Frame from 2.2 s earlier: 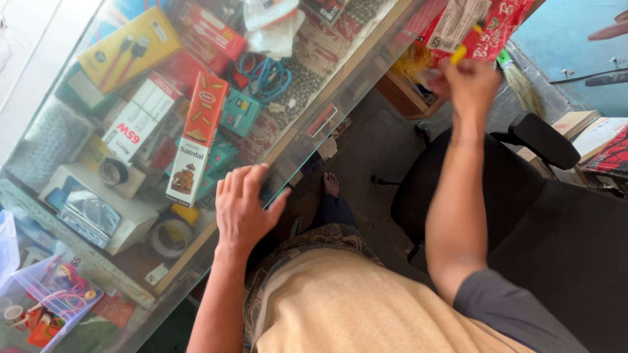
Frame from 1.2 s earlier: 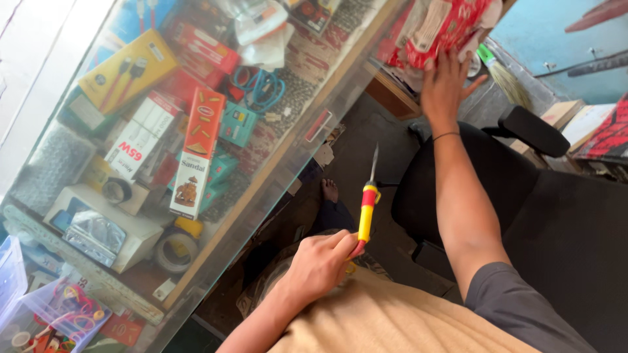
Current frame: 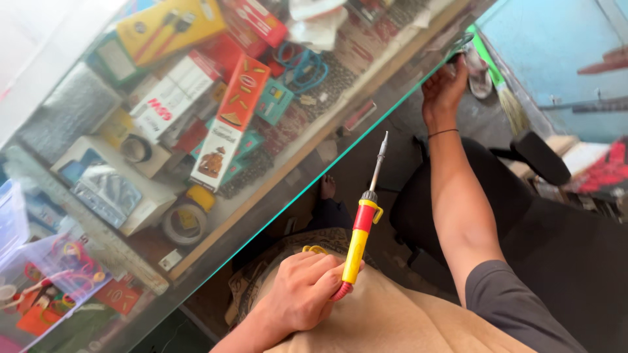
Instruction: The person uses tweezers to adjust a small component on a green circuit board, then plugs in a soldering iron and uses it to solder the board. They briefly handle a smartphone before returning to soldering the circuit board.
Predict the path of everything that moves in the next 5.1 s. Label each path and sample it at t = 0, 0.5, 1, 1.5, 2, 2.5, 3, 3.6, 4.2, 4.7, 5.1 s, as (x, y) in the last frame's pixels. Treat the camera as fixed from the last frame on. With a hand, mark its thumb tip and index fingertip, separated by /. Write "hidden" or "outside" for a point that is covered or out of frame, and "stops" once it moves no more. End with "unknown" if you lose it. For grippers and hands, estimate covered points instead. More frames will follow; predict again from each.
yellow and red soldering iron: (365, 216) (236, 273) outside outside outside outside outside outside outside outside outside
left hand: (349, 282)/(354, 268) (240, 352)/(250, 336) outside outside outside outside outside outside outside outside outside
right hand: (469, 50)/(437, 44) (471, 85)/(449, 67) outside outside outside outside outside outside outside outside outside

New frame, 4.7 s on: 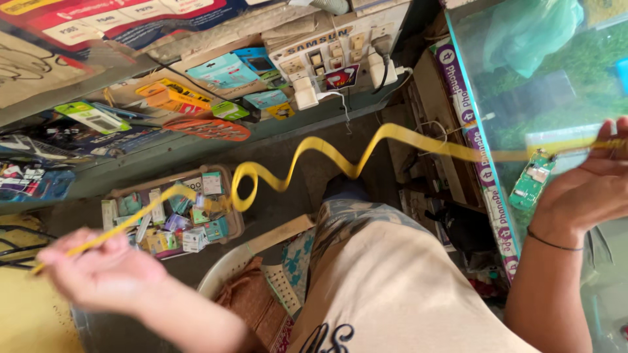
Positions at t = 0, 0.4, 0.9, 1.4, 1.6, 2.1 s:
yellow and red soldering iron: (74, 257) (133, 269) (117, 286) (111, 275) (108, 270) (101, 258)
grey plug with black cord: (381, 45) (381, 45) (381, 51) (400, 75) (433, 92) hidden
left hand: (39, 259)/(81, 249) (38, 308)/(81, 293) (81, 298)/(102, 291) (128, 242)/(141, 245) (136, 259)/(145, 263) (116, 264)/(123, 274)
right hand: (618, 130)/(612, 119) (380, 82)/(395, 78) (376, 70)/(386, 78) (383, 92)/(394, 100) (421, 112)/(421, 119) (513, 82)/(518, 81)

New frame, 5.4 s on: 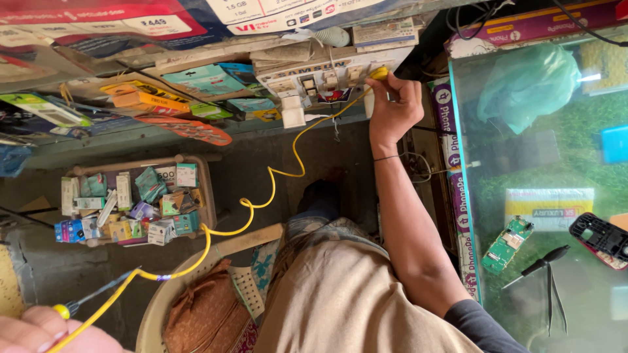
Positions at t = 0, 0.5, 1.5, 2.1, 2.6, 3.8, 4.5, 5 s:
yellow and red soldering iron: hidden hidden (235, 223) (418, 173) hidden outside stops
right hand: (371, 78)/(387, 81) (349, 108)/(365, 86) (356, 165)/(355, 134) (416, 159)/(413, 147) (609, 1)/(615, 23) (570, 57)/(611, 29) (485, 344)/(500, 347) outside

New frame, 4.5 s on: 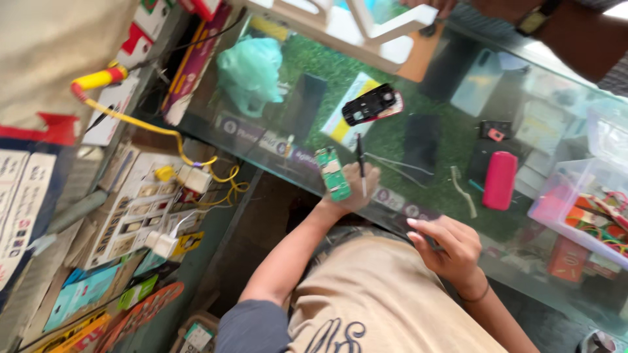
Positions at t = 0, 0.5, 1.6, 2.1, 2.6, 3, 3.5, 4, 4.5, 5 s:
orange-backed smartphone: (420, 54) (420, 54) (331, 266) (358, 232) (386, 184) (380, 180) (386, 181) (391, 177) (391, 182) (394, 181)
left hand: (373, 175)/(371, 172) (423, 76)/(406, 64) (334, 283)/(328, 282) (366, 265)/(364, 258) (379, 234)/(334, 173) (374, 206)/(342, 136) (365, 185)/(348, 137) (386, 204)/(351, 135) (364, 151)/(354, 140) (386, 181)/(361, 136)
right hand: (410, 230)/(415, 221) (457, 243)/(460, 232) (406, 250)/(399, 236) (374, 233)/(344, 208) (415, 171)/(362, 165) (412, 163)/(361, 160) (417, 162)/(367, 162) (422, 161)/(368, 157) (420, 165)/(370, 162) (424, 165)/(381, 160)

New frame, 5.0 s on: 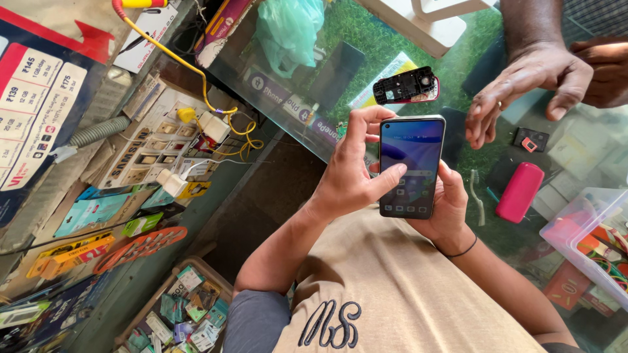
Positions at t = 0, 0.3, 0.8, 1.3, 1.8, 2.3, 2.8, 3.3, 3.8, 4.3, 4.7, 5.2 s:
yellow and red soldering iron: (152, 2) (152, 2) (152, 2) (152, 2) (152, 2) (152, 2) hidden hidden hidden hidden outside (137, 27)
orange-backed smartphone: (410, 168) (410, 167) (407, 169) (405, 166) (427, 157) (474, 125) (550, 152) hidden hidden hidden hidden hidden
left hand: (402, 166)/(387, 115) (401, 159)/(386, 118) (404, 143)/(385, 119) (403, 212)/(369, 109) (342, 178)/(314, 119) (355, 206)/(355, 174) (333, 197)/(330, 172) (331, 187)/(328, 164) (309, 165)/(303, 146) (169, 55)/(143, 46) (160, 8)/(145, 1) (173, 64)/(149, 51)
right hand: (445, 160)/(402, 147) (445, 163)/(403, 148) (442, 164)/(402, 150) (441, 159)/(398, 146) (465, 151)/(408, 137) (537, 121)/(456, 103) (573, 101)/(550, 101) (556, 141)/(513, 148) (371, 188)/(378, 178) (334, 159)/(334, 149) (330, 157)/(332, 148) (330, 134)/(333, 126)

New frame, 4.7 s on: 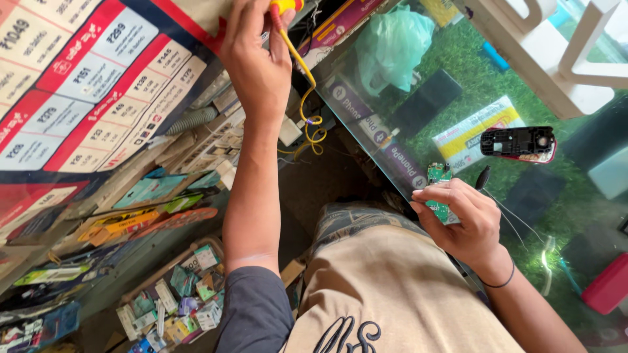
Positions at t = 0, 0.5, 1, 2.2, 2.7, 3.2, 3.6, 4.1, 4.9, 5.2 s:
yellow and red soldering iron: (286, 5) (318, 59) (479, 212) outside hidden hidden hidden hidden (544, 254) (523, 237)
left hand: (286, 10)/(275, 1) (309, 86)/(294, 70) (464, 270)/(488, 266) (423, 237)/(423, 230) (416, 226)/(416, 220) (420, 227)/(420, 221) (427, 229)/(428, 221) (428, 227)/(427, 220) (432, 234)/(413, 175) (423, 231)/(412, 162)
right hand: (415, 199)/(422, 192) (430, 181)/(440, 175) (448, 212)/(478, 213) outside outside outside outside outside (539, 255)/(554, 239) (521, 236)/(534, 223)

